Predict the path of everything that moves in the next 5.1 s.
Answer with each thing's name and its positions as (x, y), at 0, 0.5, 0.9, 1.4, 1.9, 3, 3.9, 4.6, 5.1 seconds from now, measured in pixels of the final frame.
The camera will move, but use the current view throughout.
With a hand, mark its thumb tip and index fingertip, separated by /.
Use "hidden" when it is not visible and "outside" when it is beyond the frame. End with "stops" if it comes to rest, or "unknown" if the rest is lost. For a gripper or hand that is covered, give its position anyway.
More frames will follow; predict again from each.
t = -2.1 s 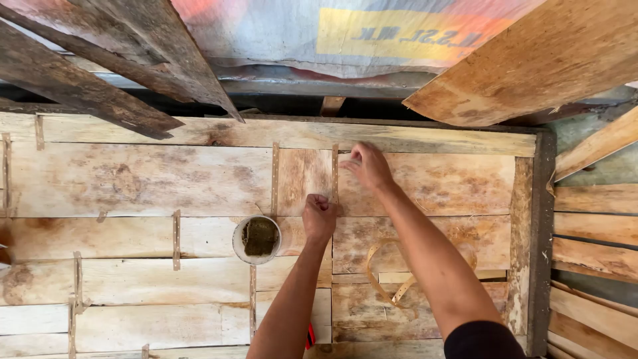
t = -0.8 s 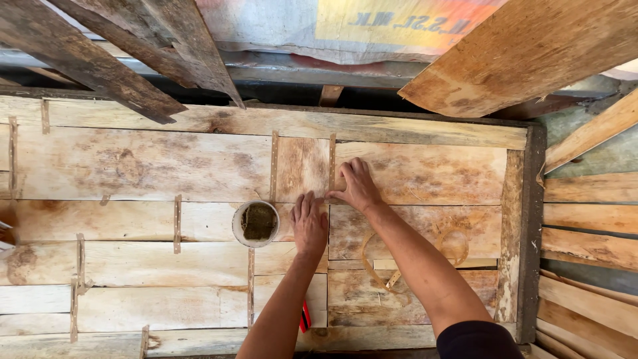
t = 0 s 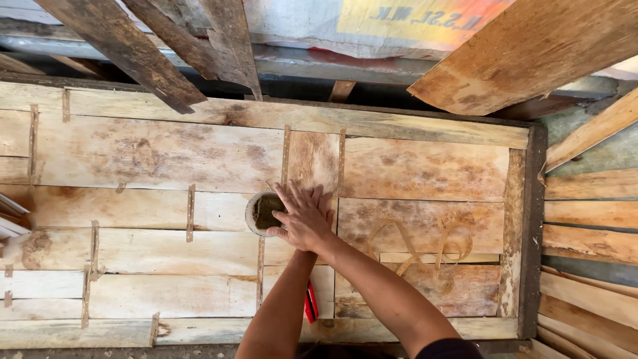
long curled brown paper tape: (424, 252) (424, 252) (424, 252) (424, 252) (424, 252) (424, 252) (468, 284) (499, 287) (474, 275)
left hand: (332, 210)/(325, 189) (333, 212)/(329, 192) (333, 212)/(330, 192) (333, 209)/(331, 191) (333, 210)/(330, 192) (338, 228)/(338, 217) (374, 256)/(369, 255) (402, 269)/(400, 265) (412, 277)/(407, 274)
right hand: (269, 232)/(273, 215) (344, 205)/(341, 184) (349, 204)/(341, 193) (342, 181)/(354, 179) (337, 184)/(353, 178) (425, 216)/(422, 210) (452, 262)/(454, 248) (447, 265)/(451, 245) (417, 282)/(419, 277)

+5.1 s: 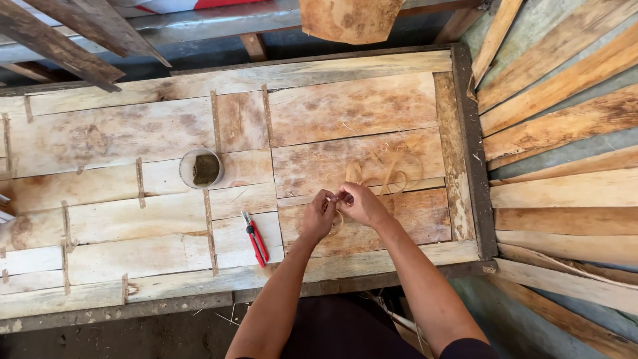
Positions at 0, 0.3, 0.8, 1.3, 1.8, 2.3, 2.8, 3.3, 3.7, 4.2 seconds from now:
red utility knife: (255, 238) (255, 238) (255, 238) (255, 238) (247, 240) (239, 249) stops
torn length of brown paper tape: hidden hidden hidden hidden hidden hidden (304, 204) (223, 206) (208, 179) (182, 154)
left hand: (334, 200)/(332, 199) (339, 203)/(336, 202) (331, 206)/(332, 205) (323, 215)/(320, 216) (277, 220)/(274, 217) (279, 220)/(281, 210) (276, 219)/(274, 218) (220, 209)/(225, 207) (195, 194)/(206, 192) (172, 171)/(187, 175)
right hand: (338, 203)/(340, 198) (340, 204)/(343, 198) (339, 202)/(343, 198) (359, 181)/(359, 171) (349, 177)/(351, 168) (349, 177)/(352, 174) (334, 180)/(337, 177) (227, 205)/(226, 197) (219, 163)/(221, 163) (214, 136)/(215, 139)

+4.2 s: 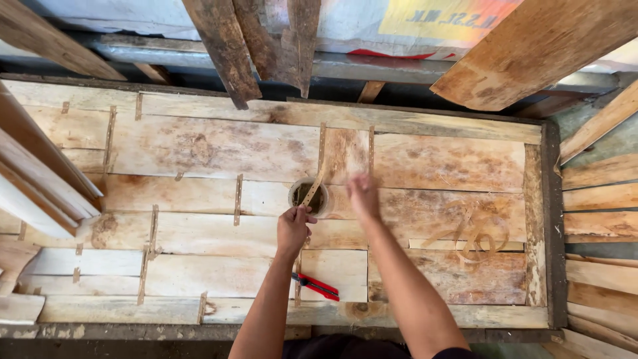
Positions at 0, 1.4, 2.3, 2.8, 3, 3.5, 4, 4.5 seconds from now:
torn length of brown paper tape: (313, 190) (298, 182) (308, 206) (303, 226) (302, 232) (300, 239) (303, 235) (298, 249)
left hand: (302, 205)/(311, 211) (305, 200)/(303, 203) (303, 225)/(303, 234) (295, 252)/(297, 264) (292, 262)/(296, 271) (289, 273)/(292, 282) (294, 268)/(296, 276) (293, 276)/(296, 283)
right hand: (349, 181)/(346, 182) (306, 195)/(321, 190) (309, 198)/(322, 190) (306, 196)/(320, 192) (307, 195)/(320, 193) (304, 196)/(313, 192) (306, 192)/(320, 186) (308, 189)/(318, 186)

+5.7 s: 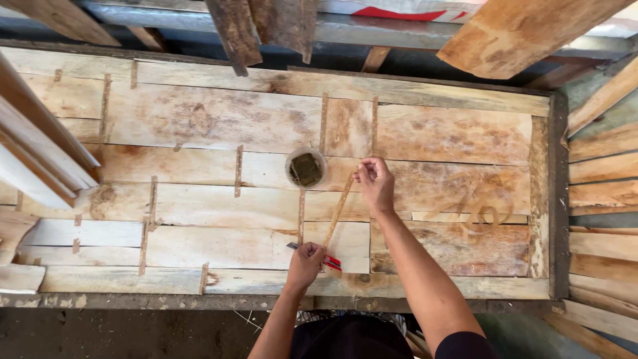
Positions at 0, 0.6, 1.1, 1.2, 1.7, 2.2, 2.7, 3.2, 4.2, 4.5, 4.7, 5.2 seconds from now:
torn length of brown paper tape: (338, 211) (371, 206) (370, 201) stops
left hand: (324, 247)/(326, 255) (366, 248)/(367, 250) (371, 239)/(369, 243) (371, 239)/(369, 243) (371, 237)/(369, 242) (370, 237)/(369, 242) (369, 236)/(369, 241) (372, 236)/(369, 245) (367, 183)/(371, 164) stops
right hand: (360, 165)/(361, 163) (381, 160)/(383, 159) (373, 153)/(379, 153) (372, 152)/(377, 153) (372, 152)/(378, 153) (370, 152)/(381, 151) (371, 154)/(380, 153) (373, 152)/(384, 149) (370, 151)/(384, 143) (370, 152)/(383, 144) (376, 150)/(385, 142) (380, 149)/(386, 145)

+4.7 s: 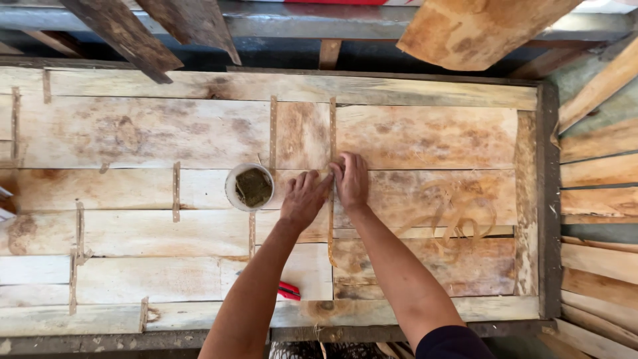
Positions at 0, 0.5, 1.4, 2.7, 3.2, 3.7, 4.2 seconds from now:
right hand: (330, 161)/(339, 152) (337, 158)/(344, 154) (330, 159)/(344, 151) (325, 158)/(342, 157) (339, 171)/(348, 171) (331, 191)/(345, 195) (327, 196)/(346, 196)

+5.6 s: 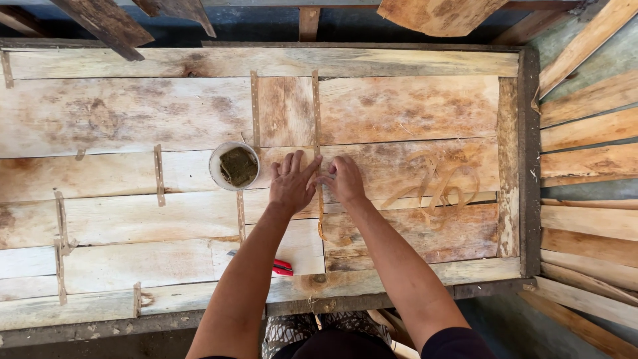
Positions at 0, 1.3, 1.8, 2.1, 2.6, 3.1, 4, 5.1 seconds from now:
left hand: (315, 184)/(319, 157) (309, 214)/(308, 196) (311, 216)/(311, 206) (311, 217)/(311, 208) (311, 215)/(311, 210) (310, 216)/(311, 212) (326, 241)/(323, 245) (311, 237)/(309, 219)
right hand: (317, 180)/(333, 174) (319, 197)/(334, 177) (329, 192)/(335, 186) (327, 196)/(334, 195) (319, 196)/(334, 194) (320, 204)/(333, 192) (314, 207)/(331, 194) (314, 212)/(326, 195)

